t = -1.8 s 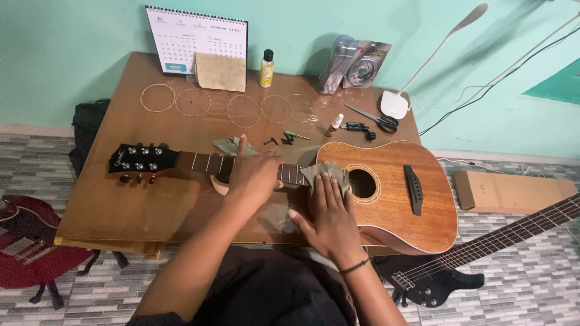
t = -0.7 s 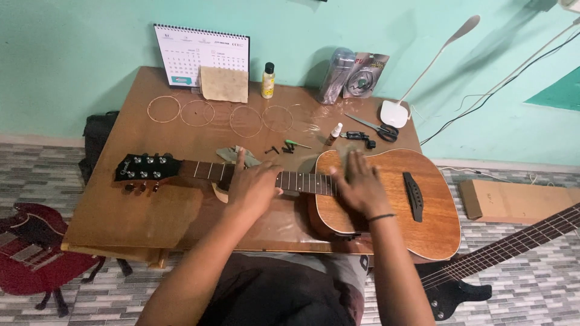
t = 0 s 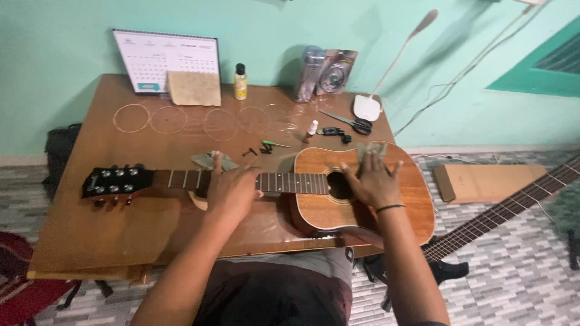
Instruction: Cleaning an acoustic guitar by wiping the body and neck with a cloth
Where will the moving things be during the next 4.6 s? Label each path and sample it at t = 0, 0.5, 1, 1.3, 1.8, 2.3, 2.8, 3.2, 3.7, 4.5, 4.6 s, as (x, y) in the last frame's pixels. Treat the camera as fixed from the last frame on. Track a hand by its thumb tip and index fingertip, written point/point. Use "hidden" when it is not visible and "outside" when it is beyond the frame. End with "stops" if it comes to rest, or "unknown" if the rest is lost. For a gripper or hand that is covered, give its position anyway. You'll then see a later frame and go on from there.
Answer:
grey-green wiping cloth: (371, 153) (384, 153) (418, 179) (381, 149) (412, 204) (406, 163) (406, 224) (382, 225) (375, 186) (301, 203) (310, 207)
left hand: (268, 197)/(261, 171) (355, 238)/(351, 188) (357, 237)/(350, 200) (360, 234)/(351, 198) (356, 238)/(351, 201) (358, 234)/(352, 199) (355, 237)/(350, 200) (352, 239)/(349, 200) (317, 224)/(304, 175) (280, 203)/(277, 177) (281, 203)/(277, 177)
right hand: (340, 165)/(365, 150) (361, 154)/(377, 149) (393, 180)/(413, 177) (355, 160)/(370, 146) (380, 227)/(401, 205) (388, 169)/(403, 160) (361, 256)/(389, 227) (351, 255)/(376, 227) (329, 219)/(357, 188) (268, 243)/(284, 205) (284, 246)/(296, 210)

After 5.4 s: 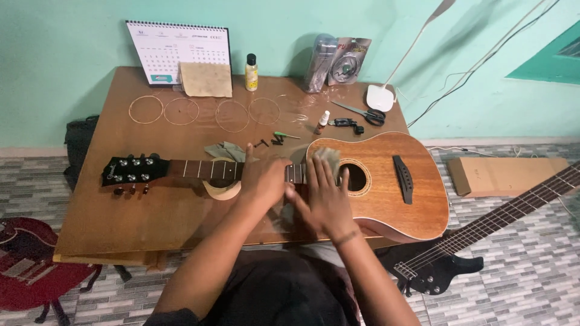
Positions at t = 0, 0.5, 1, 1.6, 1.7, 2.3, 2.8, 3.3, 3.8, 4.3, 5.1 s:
grey-green wiping cloth: (326, 160) (317, 163) (324, 157) (328, 164) (327, 165) (327, 143) (349, 149) (392, 142) (425, 161) (404, 144) (314, 154)
left hand: (286, 181)/(288, 165) (293, 187)/(289, 167) (309, 235)/(332, 181) (299, 233)/(319, 172) (308, 247)/(330, 183) (290, 195)/(289, 158) (295, 190)/(295, 166) (296, 187)/(296, 162) (298, 188)/(298, 160) (299, 188)/(299, 159) (306, 152)/(300, 148)
right hand: (285, 192)/(307, 162) (289, 195)/(309, 166) (314, 179)/(322, 160) (315, 188)/(326, 168) (314, 191)/(325, 169) (313, 163)/(327, 145) (327, 163)/(339, 143) (369, 146)/(384, 140) (396, 170)/(415, 159) (381, 145)/(395, 140) (322, 152)/(315, 137)

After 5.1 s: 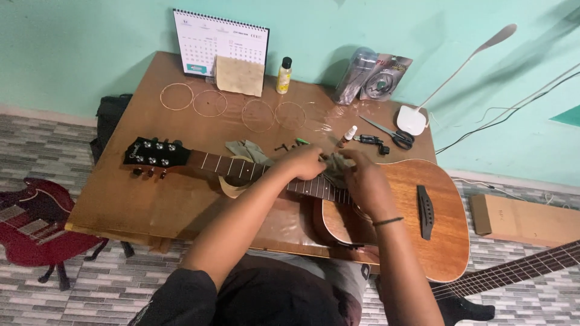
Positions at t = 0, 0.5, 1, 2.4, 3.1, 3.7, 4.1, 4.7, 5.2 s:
grey-green wiping cloth: (336, 168) (327, 179) (331, 188) (292, 182) (279, 181) (269, 173) (265, 175) (251, 172) (236, 168)
left hand: (328, 165)/(322, 159) (328, 183)/(325, 169) (318, 173)/(319, 149) (270, 188)/(271, 167) (289, 209)/(285, 175) (282, 192)/(276, 168) (283, 204)/(278, 174) (278, 201)/(264, 167) (282, 210)/(267, 167)
right hand: (345, 168)/(340, 152) (344, 190)/(346, 183) (358, 190)/(369, 168) (270, 231)/(280, 176) (305, 212)/(312, 173) (293, 192)/(300, 167) stops

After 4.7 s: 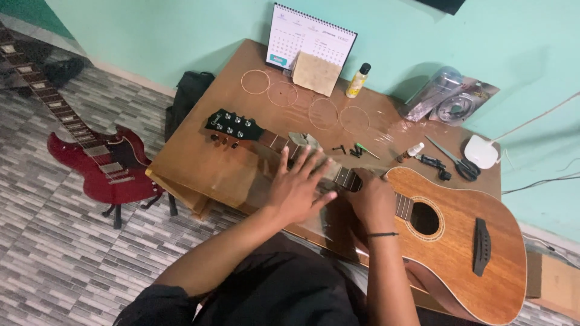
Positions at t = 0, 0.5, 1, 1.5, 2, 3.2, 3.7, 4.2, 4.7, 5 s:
grey-green wiping cloth: (317, 163) (302, 156) (315, 158) (324, 163) (336, 169) (294, 133) (274, 134) stops
left hand: (337, 196)/(329, 161) (336, 207)/(331, 162) (351, 201)/(341, 160) (360, 201)/(353, 165) (328, 178)/(345, 147) (264, 139)/(263, 122) (262, 139)/(261, 126) stops
right hand: (347, 191)/(354, 170) (350, 194)/(355, 168) (351, 193)/(356, 168) (362, 198)/(362, 165) (349, 193)/(360, 157) (245, 151)/(284, 128) (223, 160)/(261, 131) (229, 144)/(270, 124) (222, 155)/(264, 131) (220, 158)/(262, 133)

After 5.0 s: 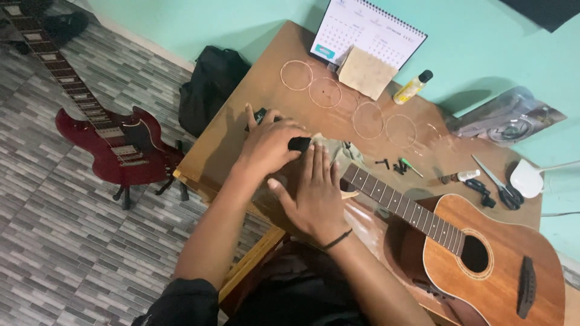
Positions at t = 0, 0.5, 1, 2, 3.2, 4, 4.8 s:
grey-green wiping cloth: (327, 151) (327, 150) (329, 152) (320, 147) (312, 144) (296, 146) (290, 145)
left hand: (301, 152)/(306, 137) (300, 152)/(306, 137) (342, 177)/(341, 156) (334, 180)/(317, 137) (330, 189)/(307, 139) (319, 176)/(289, 131) (305, 189)/(288, 138)
right hand: (267, 181)/(310, 149) (273, 168)/(317, 139) (333, 187)/(355, 160) (346, 184)/(355, 161) stops

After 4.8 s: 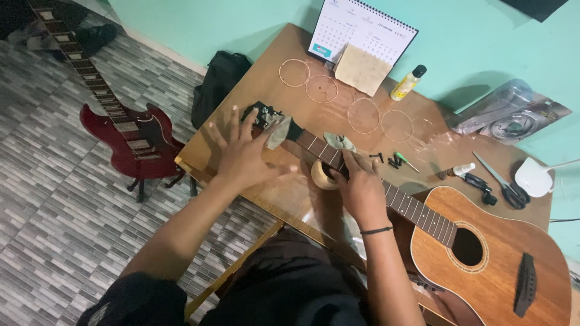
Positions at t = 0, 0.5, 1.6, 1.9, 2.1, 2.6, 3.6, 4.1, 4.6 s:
grey-green wiping cloth: (277, 130) (275, 129) (277, 130) (278, 127) (278, 127) (270, 118) (266, 118) (268, 114) (262, 120)
left hand: (290, 172)/(277, 125) (295, 166)/(277, 130) (294, 167)/(277, 125) (300, 157)/(285, 114) (291, 170)/(277, 126) (291, 151)/(273, 113) (288, 156)/(271, 110) (291, 154)/(273, 109) (284, 161)/(264, 116)
right hand: (333, 169)/(344, 148) (332, 169)/(343, 148) (333, 169)/(343, 148) (333, 169)/(344, 149) (334, 168)/(344, 148) (332, 170)/(343, 150) (280, 139)/(298, 126) stops

